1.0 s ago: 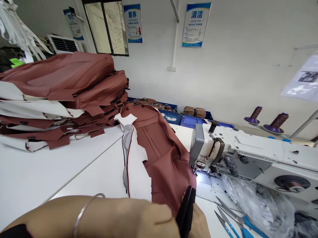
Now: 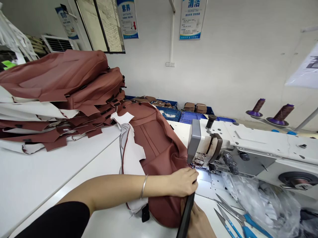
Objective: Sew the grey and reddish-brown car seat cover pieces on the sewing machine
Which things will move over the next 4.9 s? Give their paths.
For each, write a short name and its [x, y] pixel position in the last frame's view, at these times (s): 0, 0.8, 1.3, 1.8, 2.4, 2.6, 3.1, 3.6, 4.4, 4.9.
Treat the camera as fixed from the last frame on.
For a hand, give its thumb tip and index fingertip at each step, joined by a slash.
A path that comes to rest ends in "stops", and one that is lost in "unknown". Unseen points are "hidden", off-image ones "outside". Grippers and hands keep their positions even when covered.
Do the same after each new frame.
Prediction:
reddish-brown car seat cover: [154, 153] [157, 154] [158, 153] [158, 153] [158, 150] [158, 149] [160, 145] [159, 143] [128, 169] [129, 169]
long black plastic strip: [187, 213] [189, 214] [190, 213] [195, 212] [183, 217] [185, 211] [190, 204] [192, 196] [195, 198] [195, 196]
left hand: [193, 189]/[193, 186] [192, 186]/[191, 182] [193, 184]/[192, 181] [193, 180]/[192, 179] [192, 198]/[192, 200] [191, 197]/[190, 200] [193, 183]/[192, 185] [180, 188]/[176, 185] outside outside
right hand: [187, 213]/[178, 203] [191, 212]/[178, 198] [191, 211]/[179, 197] [191, 202]/[177, 195] [190, 215]/[184, 216] [190, 211]/[183, 208] [192, 199]/[183, 191] [194, 191]/[186, 178] [201, 225]/[188, 220] [183, 229]/outside

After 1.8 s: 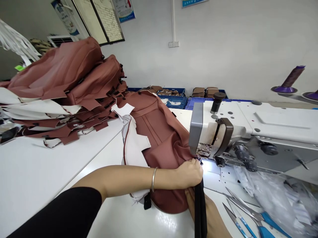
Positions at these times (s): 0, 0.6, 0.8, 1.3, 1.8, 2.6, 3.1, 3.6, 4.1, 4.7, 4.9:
reddish-brown car seat cover: [157, 144] [156, 142] [157, 140] [159, 136] [158, 133] [126, 162] [126, 161] [125, 157] [125, 157] [125, 155] [125, 153]
long black plastic strip: [200, 205] [186, 210] [188, 205] [193, 197] [195, 189] [198, 193] [198, 191] [197, 177] [198, 190] [198, 185] [198, 181]
left hand: [197, 172]/[196, 171] [196, 191]/[195, 193] [194, 190]/[193, 193] [198, 175]/[196, 177] [182, 181]/[177, 177] outside outside [205, 227]/[200, 207] [196, 225]/[198, 186] [197, 214]/[197, 178] [196, 208]/[197, 174]
right hand: [193, 196]/[178, 188] [192, 211]/[187, 210] [192, 206]/[185, 202] [196, 193]/[186, 184] [198, 184]/[189, 170] [204, 224]/[189, 217] [184, 224]/[184, 235] outside/[177, 237] outside/[184, 235] [192, 235]/[184, 219] [194, 229]/[186, 214]

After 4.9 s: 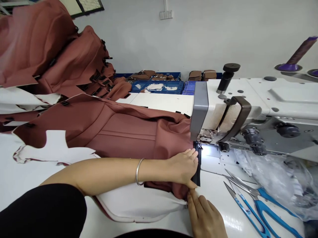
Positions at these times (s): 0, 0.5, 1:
reddish-brown car seat cover: [119, 144] [122, 138] [123, 134]
long black plastic strip: [198, 165] [197, 159] [198, 151]
left hand: [197, 190]/[197, 159] [197, 176]/[197, 151] [197, 164]/[194, 150]
right hand: [196, 209]/[188, 195] [202, 194]/[195, 183] [204, 180]/[197, 169]

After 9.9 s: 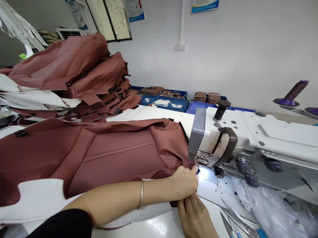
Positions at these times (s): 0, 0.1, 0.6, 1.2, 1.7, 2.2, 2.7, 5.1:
reddish-brown car seat cover: [102, 162] [102, 162] [104, 158] [106, 153] [101, 157] [102, 157] [105, 156] [51, 177]
small black plastic clip: [198, 171] [197, 170] [195, 166] [193, 164] [195, 172] [195, 170] [194, 170] [156, 182]
blue-handled thread snips: [229, 227] [229, 227] [229, 227] [229, 227] [229, 227] [229, 227] [229, 227] [178, 212]
left hand: [195, 182]/[193, 181] [194, 182]/[193, 180] [192, 175]/[191, 174] [186, 177]/[188, 174] [195, 178]/[192, 177] [195, 180]/[193, 178] [193, 174]/[191, 174] [162, 187]/[172, 180]
right hand: [185, 207]/[179, 195] [185, 206]/[179, 195] [187, 201]/[182, 192] [189, 191]/[185, 181] [188, 197]/[183, 187] [190, 197]/[183, 187] [189, 196]/[182, 185] [173, 215]/[183, 200]

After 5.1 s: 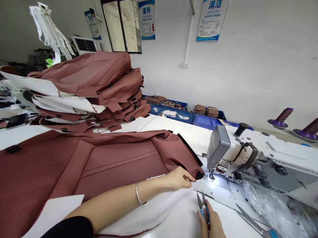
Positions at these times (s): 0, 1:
reddish-brown car seat cover: [99, 173] [108, 171]
blue-handled thread snips: [204, 211] [206, 204]
left hand: [191, 187]/[196, 182] [191, 201]/[199, 196]
right hand: [201, 212]/[205, 202] [205, 196]/[205, 193]

